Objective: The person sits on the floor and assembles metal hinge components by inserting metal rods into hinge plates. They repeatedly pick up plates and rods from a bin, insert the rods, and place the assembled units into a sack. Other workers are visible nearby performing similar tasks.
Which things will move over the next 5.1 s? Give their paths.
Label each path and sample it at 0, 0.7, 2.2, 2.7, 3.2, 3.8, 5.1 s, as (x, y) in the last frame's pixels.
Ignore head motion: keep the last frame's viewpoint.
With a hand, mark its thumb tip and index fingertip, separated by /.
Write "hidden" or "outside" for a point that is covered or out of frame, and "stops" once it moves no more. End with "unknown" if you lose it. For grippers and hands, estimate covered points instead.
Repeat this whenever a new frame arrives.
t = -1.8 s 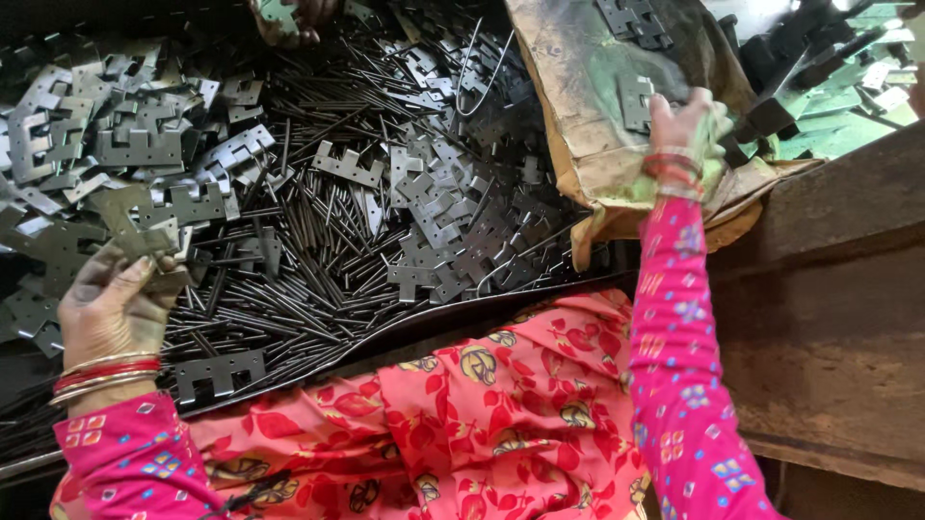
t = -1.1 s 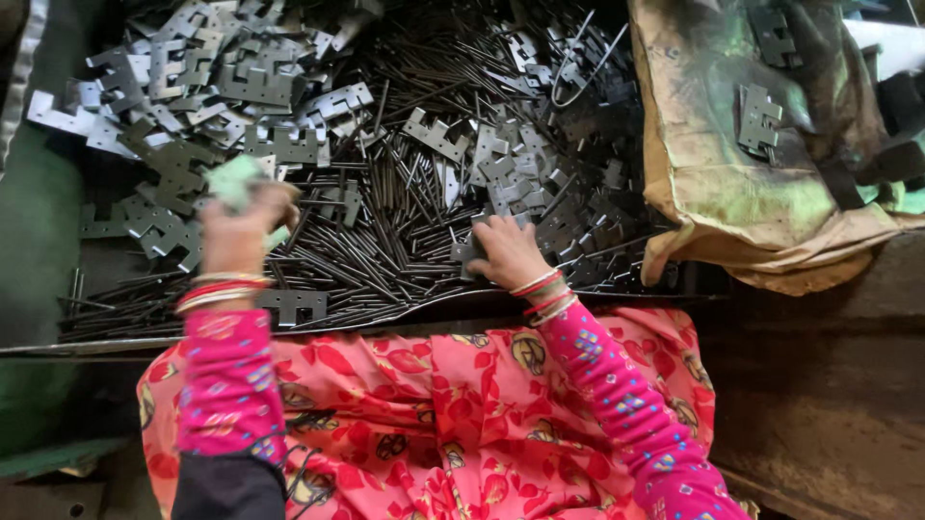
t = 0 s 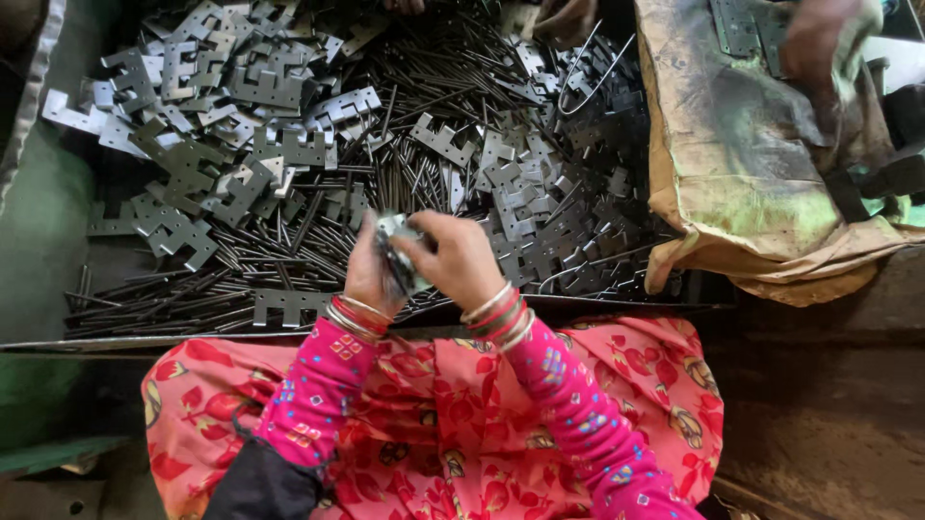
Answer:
notched steel hinge plate: (393, 248) (435, 244) (763, 132) hidden hidden hidden hidden
notched steel hinge plate: (409, 254) (451, 239) (783, 137) hidden hidden hidden hidden
notched steel hinge plate: (289, 308) (318, 302) (244, 223) (370, 254) (326, 225) (353, 254) (620, 137)
notched steel hinge plate: hidden hidden hidden hidden (519, 238) (372, 252) (635, 143)
left hand: (363, 207)/(398, 213) (311, 296)/(315, 272) (245, 206)/(269, 219) (359, 258)/(364, 253) (354, 237)/(358, 236) (325, 212)/(378, 217) (244, 182)/(248, 177)
right hand: (404, 235)/(412, 220) (455, 249)/(456, 237) (478, 247)/(500, 223) (485, 256)/(477, 234) (509, 230)/(523, 229) (367, 322)/(381, 263) (617, 183)/(620, 175)

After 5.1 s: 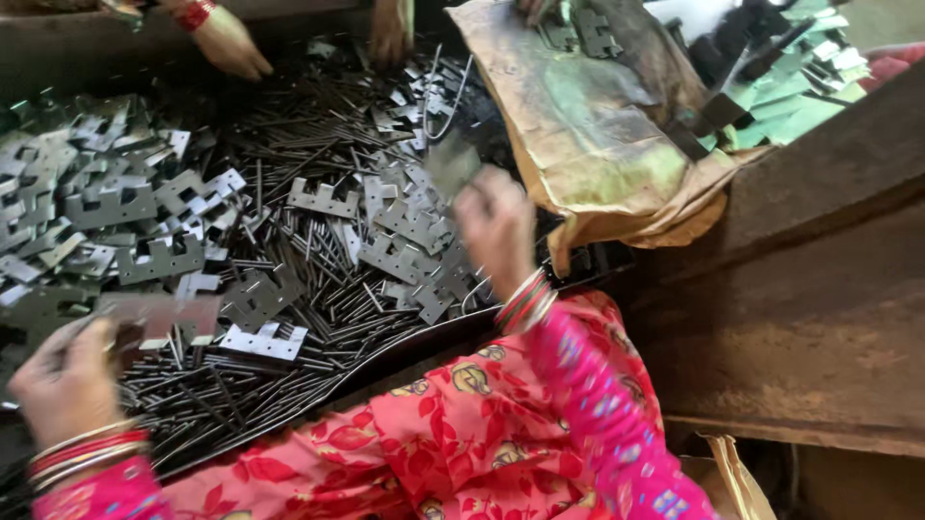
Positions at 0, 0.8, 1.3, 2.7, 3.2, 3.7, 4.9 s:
notched steel hinge plate: (451, 166) (578, 119) (578, 119) hidden hidden hidden hidden
notched steel hinge plate: (464, 168) (595, 121) (595, 121) hidden hidden hidden hidden
notched steel hinge plate: (159, 318) (297, 338) (192, 313) (247, 294) (305, 251) (241, 317) (587, 104)
notched steel hinge plate: hidden hidden (388, 229) (404, 270) (405, 260) (375, 249) (604, 97)
left hand: (101, 328)/(107, 321) (292, 351)/(306, 324) (234, 315)/(232, 311) (255, 298)/(240, 299) (292, 262)/(292, 262) (228, 280)/(245, 275) (261, 296)/(261, 292)
right hand: (472, 202)/(474, 194) (394, 228)/(407, 213) (381, 238)/(385, 209) (415, 265)/(423, 263) (411, 265)/(416, 264) (396, 253)/(385, 251) (604, 96)/(618, 93)

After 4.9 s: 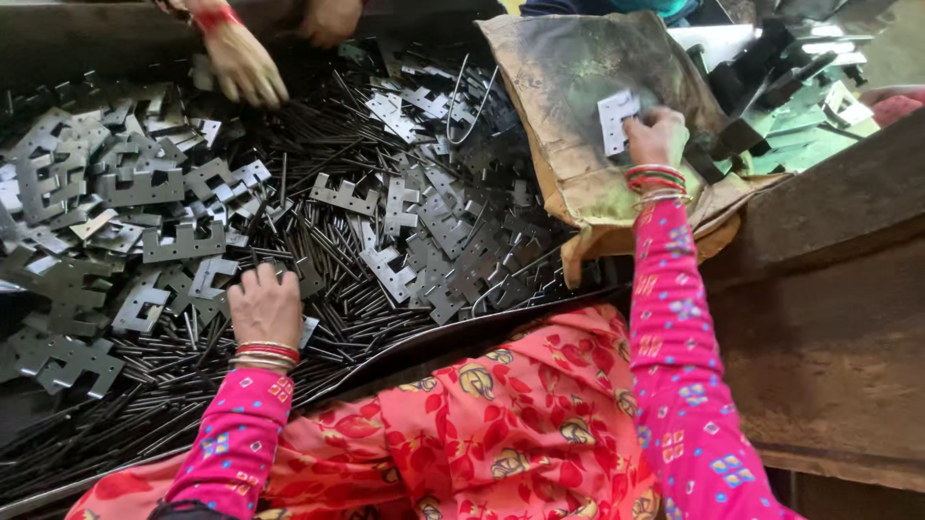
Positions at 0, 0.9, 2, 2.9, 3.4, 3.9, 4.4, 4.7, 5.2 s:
notched steel hinge plate: (299, 279) (270, 281) (187, 324) (299, 333) (349, 305) (548, 117) (597, 127) (597, 127) hidden
notched steel hinge plate: hidden hidden (414, 236) (314, 328) (369, 292) (563, 119) (613, 127) (613, 127) hidden
notched steel hinge plate: hidden hidden hidden hidden hidden (290, 331) (267, 321) (118, 334) (210, 337)
left hand: (283, 293)/(282, 289) (278, 297)/(278, 295) (227, 336)/(200, 335) (279, 280)/(327, 280) (300, 310)/(290, 297) (293, 351)/(280, 326) (252, 290)/(284, 295) (54, 323)/(134, 311) (221, 361)/(209, 352)
right hand: (630, 118)/(644, 116) (383, 233)/(390, 232) (431, 227)/(426, 219) (303, 283)/(312, 261) (376, 304)/(373, 298) (558, 131)/(562, 125) (515, 154)/(546, 131) (377, 231)/(406, 215) (400, 230)/(408, 224)

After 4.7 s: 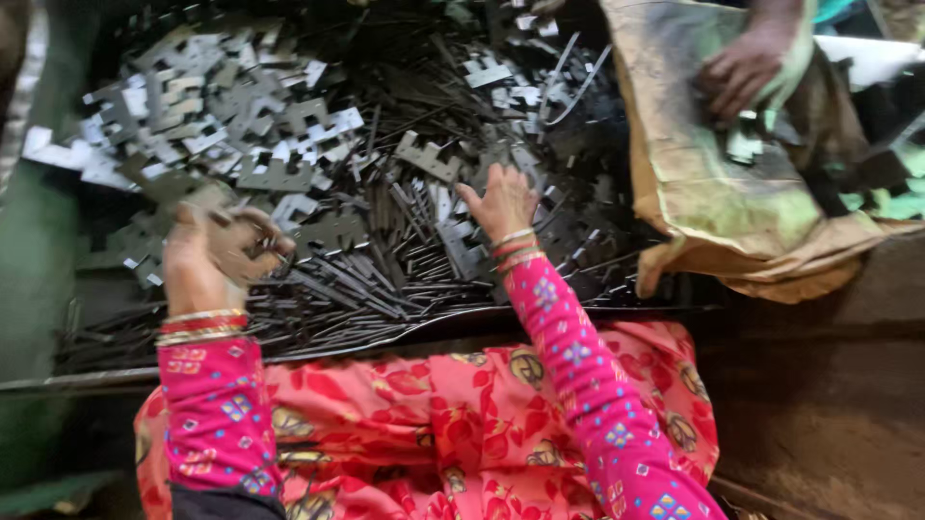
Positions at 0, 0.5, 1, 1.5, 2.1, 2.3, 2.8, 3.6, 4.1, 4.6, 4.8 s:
notched steel hinge plate: (224, 231) (286, 254) (221, 224) (349, 258) (385, 256) (405, 265) (532, 170) (732, 141) (732, 141) hidden hidden
notched steel hinge plate: hidden (465, 179) (457, 221) (371, 276) (408, 265) (422, 257) (545, 173) (748, 144) (748, 144) hidden hidden
notched steel hinge plate: hidden hidden hidden hidden hidden hidden (265, 222) (278, 243) (387, 268) (272, 215) (281, 250)
notched steel hinge plate: hidden hidden hidden hidden hidden hidden hidden hidden (516, 212) (492, 232) (466, 217)
left hand: (172, 208)/(237, 213) (290, 278)/(280, 267) (262, 223)/(269, 222) (353, 235)/(385, 240) (406, 244)/(418, 242) (377, 221)/(389, 243) (279, 198)/(263, 192) (269, 213)/(293, 234) (374, 271)/(377, 269) (309, 216)/(313, 214) (288, 216)/(310, 218)
right hand: (460, 189)/(492, 180) (486, 194)/(494, 190) (487, 230)/(482, 229) (393, 252)/(384, 238) (418, 269)/(412, 258) (433, 263)/(431, 251) (544, 210)/(557, 194) (472, 231)/(484, 214) (505, 207)/(514, 213) (496, 244)/(504, 228) (470, 223)/(471, 210)

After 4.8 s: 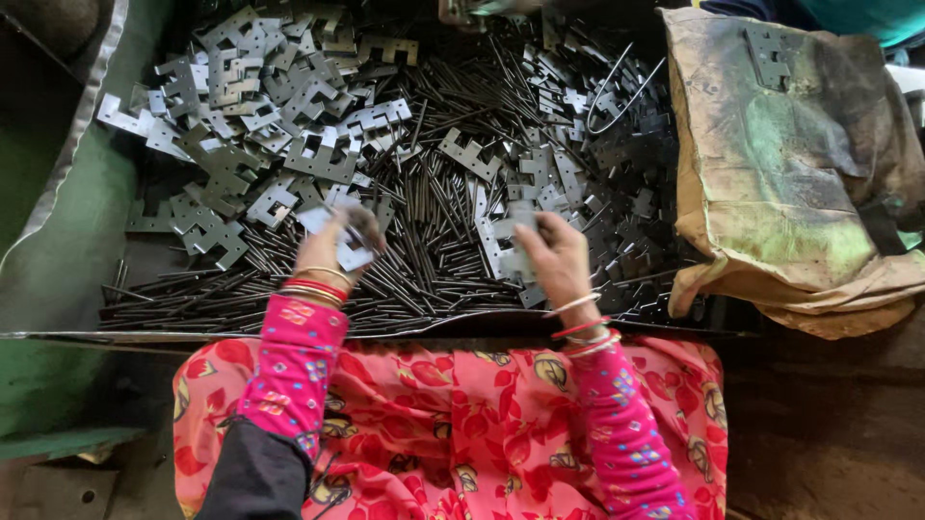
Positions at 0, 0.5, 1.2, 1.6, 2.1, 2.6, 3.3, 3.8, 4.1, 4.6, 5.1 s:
notched steel hinge plate: (335, 235) (383, 257) (478, 238) (808, 160) (779, 165) (779, 165) (779, 165) hidden hidden hidden hidden
notched steel hinge plate: (517, 224) (401, 257) (492, 244) (830, 160) (796, 171) (796, 171) (796, 171) hidden hidden hidden hidden
notched steel hinge plate: hidden hidden hidden (343, 175) (346, 187) (387, 231) (412, 241) (383, 233) (380, 244) (440, 244) (632, 161)
notched steel hinge plate: hidden hidden hidden hidden hidden (536, 223) (531, 229) (434, 220) (401, 248) (460, 239) (648, 166)
left hand: (343, 204)/(363, 208) (369, 218)/(405, 220) (345, 223)/(309, 204) (336, 185)/(330, 168) (349, 201)/(368, 173) (400, 251)/(396, 238) (423, 254)/(421, 246) (381, 214)/(409, 212) (369, 221)/(400, 215) (327, 196)/(323, 200) (244, 149)/(253, 149)
right hand: (518, 230)/(519, 218) (438, 224)/(448, 206) (481, 254)/(489, 237) (817, 156)/(842, 146) (486, 245)/(511, 241) (580, 208)/(541, 212) (533, 233)/(539, 230) (437, 242)/(437, 230) (425, 255)/(435, 232) (459, 259)/(460, 246) (638, 199)/(649, 192)

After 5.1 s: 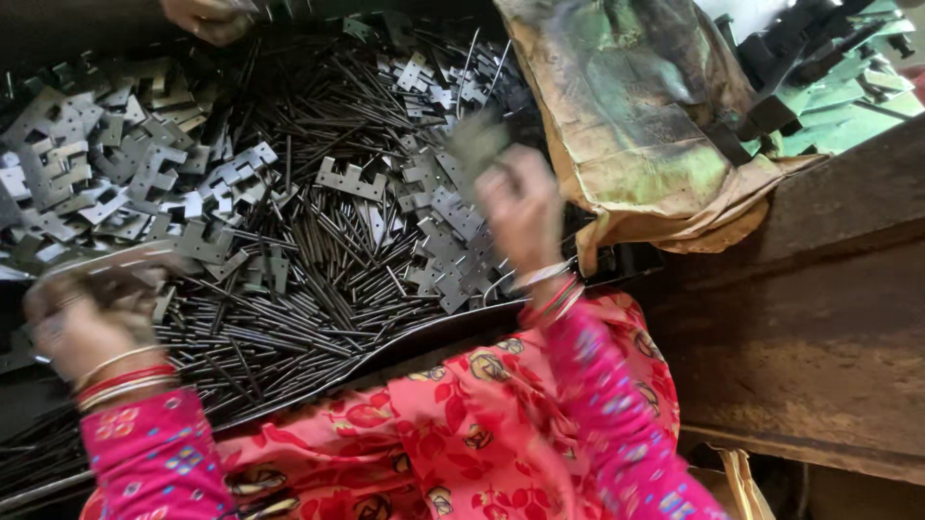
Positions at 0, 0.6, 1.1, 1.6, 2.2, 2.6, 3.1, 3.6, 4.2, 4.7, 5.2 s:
notched steel hinge plate: (474, 147) (621, 97) hidden hidden hidden hidden hidden hidden hidden hidden hidden
notched steel hinge plate: (488, 147) (636, 100) hidden hidden hidden hidden hidden hidden hidden hidden hidden
notched steel hinge plate: (123, 272) (265, 305) (254, 281) (213, 283) (283, 296) (324, 296) (371, 272) (379, 258) (632, 97) (615, 104) hidden
notched steel hinge plate: hidden hidden (395, 221) (412, 237) (290, 286) (339, 291) (388, 261) (396, 255) (650, 92) (631, 105) hidden
notched steel hinge plate: hidden hidden hidden hidden hidden hidden hidden (247, 267) (159, 262) (174, 291) (254, 270)
notched steel hinge plate: hidden hidden hidden hidden hidden hidden hidden hidden hidden (368, 225) (386, 247)
left hand: (55, 271)/(70, 264) (230, 268)/(273, 269) (260, 306)/(248, 287) (205, 266)/(224, 265) (249, 255)/(291, 255) (295, 263)/(337, 254) (278, 262)/(265, 253) (226, 266)/(226, 264) (162, 292)/(154, 250) (215, 283)/(204, 284) (266, 273)/(257, 266)
right hand: (494, 180)/(502, 170) (480, 172)/(495, 172) (390, 226)/(396, 213) (398, 242)/(425, 235) (296, 280)/(311, 265) (344, 310)/(339, 296) (391, 280)/(393, 266) (396, 269)/(398, 255) (647, 100)/(681, 85) (364, 248)/(387, 238) (411, 217)/(376, 241)

